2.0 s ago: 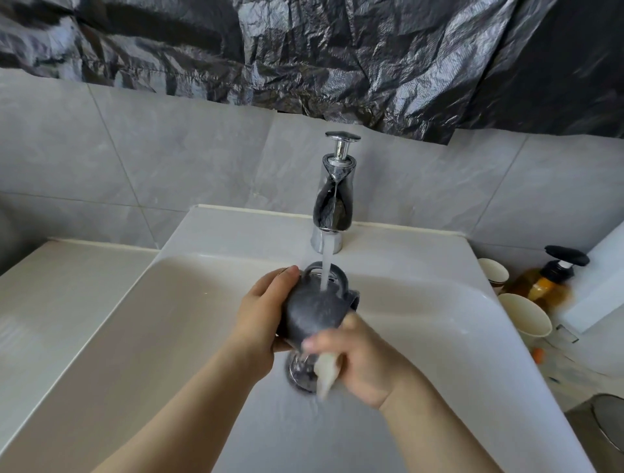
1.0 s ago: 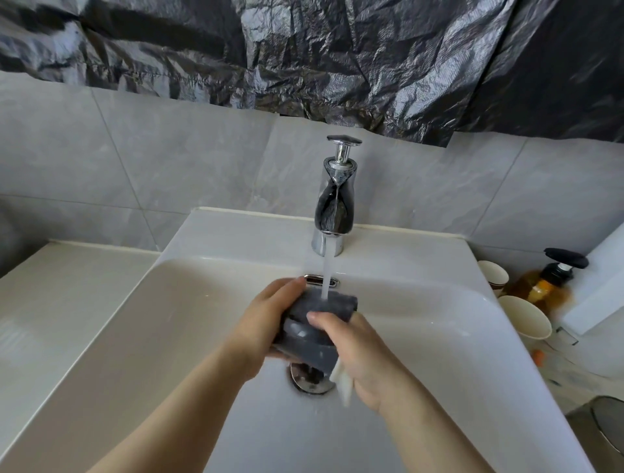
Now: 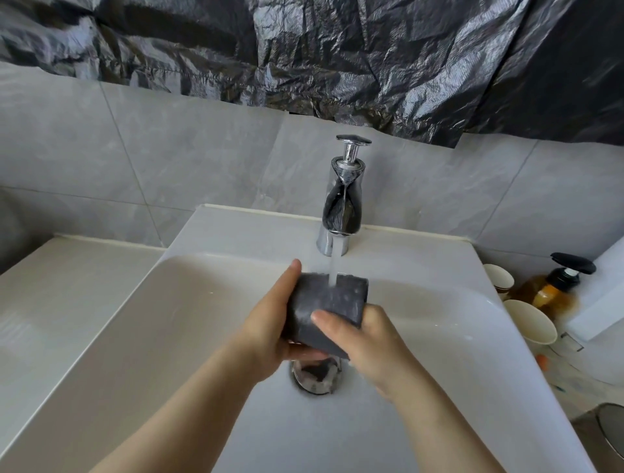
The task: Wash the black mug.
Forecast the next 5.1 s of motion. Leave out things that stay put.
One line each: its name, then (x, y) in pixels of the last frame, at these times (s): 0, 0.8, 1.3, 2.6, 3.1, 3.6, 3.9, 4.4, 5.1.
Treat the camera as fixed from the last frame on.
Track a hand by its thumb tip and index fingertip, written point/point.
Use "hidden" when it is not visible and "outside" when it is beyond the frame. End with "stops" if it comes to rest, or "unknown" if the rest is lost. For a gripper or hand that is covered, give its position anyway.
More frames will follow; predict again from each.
black mug: (325, 313) (321, 318) (331, 336) (324, 310) (342, 303) (355, 316) (337, 329) (322, 308) (248, 295)
cream spotted cloth: hidden (373, 299) (387, 295) (350, 357) (372, 352) (394, 313) (386, 324) (383, 330) (311, 377)
left hand: (308, 259)/(332, 284) (313, 287)/(325, 309) (320, 308)/(343, 325) (333, 298)/(315, 310) (321, 275)/(357, 298) (364, 339)/(335, 334) (347, 358)/(310, 330) (307, 281)/(330, 312) (214, 281)/(238, 310)
right hand: (310, 309)/(307, 310) (323, 301)/(336, 310) (352, 280)/(350, 285) (347, 276)/(340, 262) (385, 277)/(381, 285) (388, 278)/(373, 280) (384, 281)/(370, 293) (383, 284)/(375, 290) (317, 318)/(310, 337)

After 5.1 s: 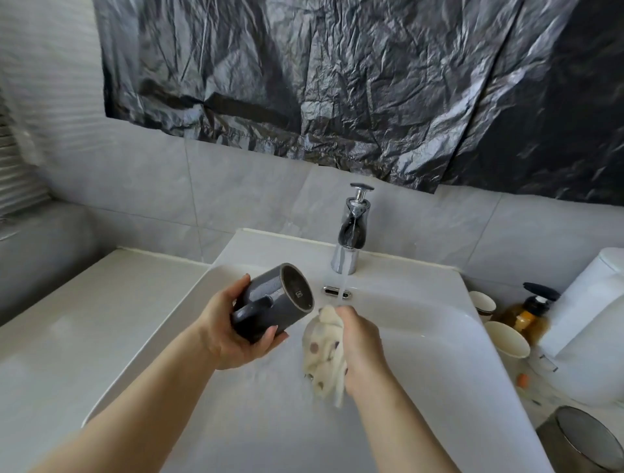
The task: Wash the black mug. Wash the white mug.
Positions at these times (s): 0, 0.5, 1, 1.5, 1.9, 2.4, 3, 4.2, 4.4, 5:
black mug: (273, 302) (260, 273) (268, 234) (266, 230) (261, 233) stops
white mug: hidden hidden hidden hidden outside outside hidden outside (515, 410) (335, 310)
cream spotted cloth: (325, 353) (295, 327) (294, 301) (297, 329) (361, 393) (458, 459) outside outside (568, 438) (377, 354)
left hand: (258, 279)/(273, 303) (269, 260)/(251, 272) (285, 234)/(262, 236) (274, 234)/(261, 214) (314, 314)/(314, 313) (422, 382)/(424, 389) outside (575, 434)/outside (449, 376)/(450, 414) (313, 306)/(305, 322)
right hand: (331, 311)/(325, 323) (303, 291)/(295, 298) (299, 277)/(298, 278) (300, 292)/(292, 298) (361, 344)/(354, 356) (483, 398)/(460, 396) outside outside (611, 377)/(583, 378) (395, 319)/(384, 325)

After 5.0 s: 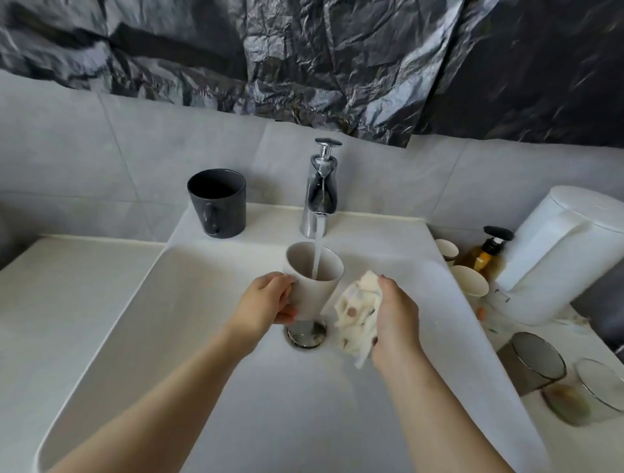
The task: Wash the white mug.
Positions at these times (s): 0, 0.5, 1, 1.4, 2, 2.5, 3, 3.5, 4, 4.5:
white mug: (312, 280) (309, 282) (322, 289) (325, 281) (321, 294) (349, 286) (337, 275) (309, 278) (322, 275) (301, 281)
cream spotted cloth: (358, 317) (354, 307) (369, 305) (374, 299) (377, 310) (390, 308) (382, 308) (378, 308) (375, 308) (322, 297)
left hand: (288, 278)/(281, 296) (282, 282)/(274, 301) (316, 300)/(297, 315) (307, 279)/(300, 300) (282, 282)/(270, 299) (313, 284)/(299, 293) (318, 261)/(313, 283) (307, 297)/(290, 310) (319, 303)/(299, 312) (282, 269)/(274, 293)
right hand: (373, 280)/(363, 288) (371, 277)/(361, 282) (384, 276)/(372, 278) (389, 271)/(379, 276) (394, 281)/(385, 283) (407, 282)/(398, 281) (400, 283)/(391, 284) (393, 283)/(382, 280) (389, 282)/(378, 282) (321, 268)/(317, 248)

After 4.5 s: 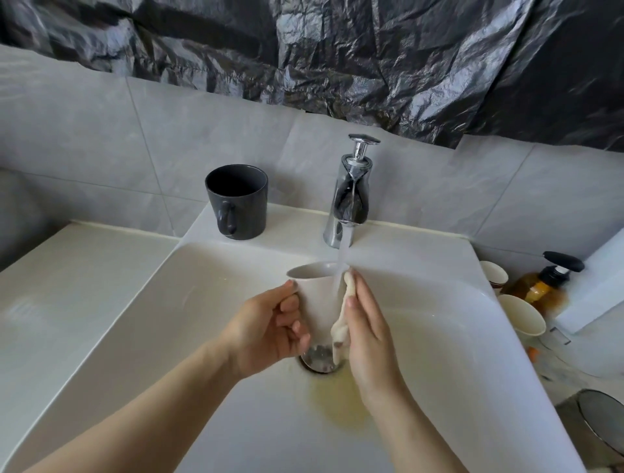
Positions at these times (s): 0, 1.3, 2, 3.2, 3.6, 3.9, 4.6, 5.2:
white mug: (318, 300) (312, 309) (325, 307) (321, 315) (319, 304) (336, 303) (314, 300) (319, 313)
cream spotted cloth: (341, 320) (354, 262) hidden (346, 289) (337, 295) (370, 295) (330, 295) (336, 297)
left hand: (298, 282)/(286, 310) (300, 266)/(306, 284) (306, 264)/(307, 285) (308, 268)/(301, 289) (305, 265)/(301, 287) (301, 259)/(304, 279) (290, 259)/(298, 274) (335, 265)/(325, 276)
right hand: (343, 286)/(341, 262) (326, 289)/(318, 258) (346, 266)/(345, 252) (329, 282)/(340, 261) (317, 289)/(341, 253) (364, 270)/(348, 265) (329, 275)/(354, 248) (328, 290)/(342, 252)

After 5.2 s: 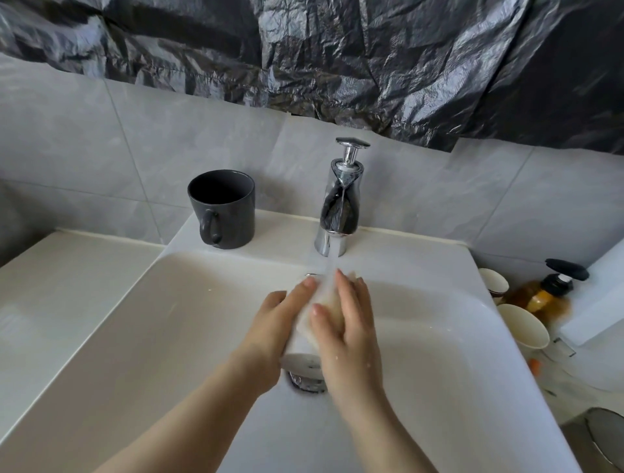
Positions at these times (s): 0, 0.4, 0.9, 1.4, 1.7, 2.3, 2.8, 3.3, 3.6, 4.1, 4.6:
white mug: (307, 330) (310, 311) (324, 315) (314, 314) (326, 324) (332, 323) (311, 313) (321, 323) (305, 304) (303, 308) (320, 328)
cream spotted cloth: (325, 312) (332, 308) (347, 293) (343, 297) (360, 299) (385, 300) (325, 308) (362, 313) (346, 306) (344, 340) (353, 355)
left hand: (323, 279)/(316, 288) (308, 264)/(310, 280) (318, 270)/(316, 288) (321, 274)/(337, 290) (322, 273)/(323, 293) (320, 270)/(320, 284) (322, 275)/(307, 275) (317, 286)/(321, 277) (287, 260)/(319, 285) (299, 263)/(318, 284) (339, 327)/(318, 270)
right hand: (315, 305)/(332, 263) (315, 294)/(339, 259) (334, 283)/(354, 261) (327, 295)/(350, 260) (368, 283)/(354, 289) (368, 286)/(365, 280) (332, 286)/(345, 260) (353, 289)/(328, 297) (356, 278)/(339, 271) (347, 295)/(340, 304) (341, 305)/(335, 303)

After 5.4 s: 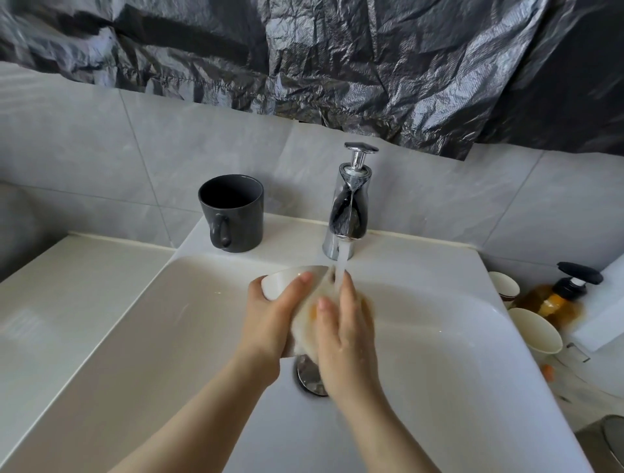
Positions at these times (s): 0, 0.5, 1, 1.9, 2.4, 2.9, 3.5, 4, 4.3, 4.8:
white mug: (298, 304) (309, 301) (311, 300) (307, 307) (345, 312) (334, 337) (334, 341) (313, 307) (323, 308) (324, 326)
cream spotted cloth: (312, 320) (328, 321) (334, 339) (328, 378) (367, 362) (379, 348) (385, 365) (331, 351) (354, 346) (351, 358)
left hand: (313, 269)/(291, 272) (320, 276)/(299, 273) (304, 267)/(299, 276) (306, 270)/(289, 274) (358, 323)/(328, 280) (330, 319)/(341, 298) (323, 325)/(347, 298) (300, 271)/(284, 274) (310, 278)/(311, 283) (318, 285)/(347, 303)
right hand: (323, 304)/(331, 257) (348, 292)/(334, 280) (350, 289)/(330, 292) (335, 293)/(320, 316) (375, 287)/(336, 300) (373, 286)/(349, 284) (383, 290)/(368, 286) (358, 293)/(353, 301) (377, 285)/(354, 282) (384, 285)/(373, 268)

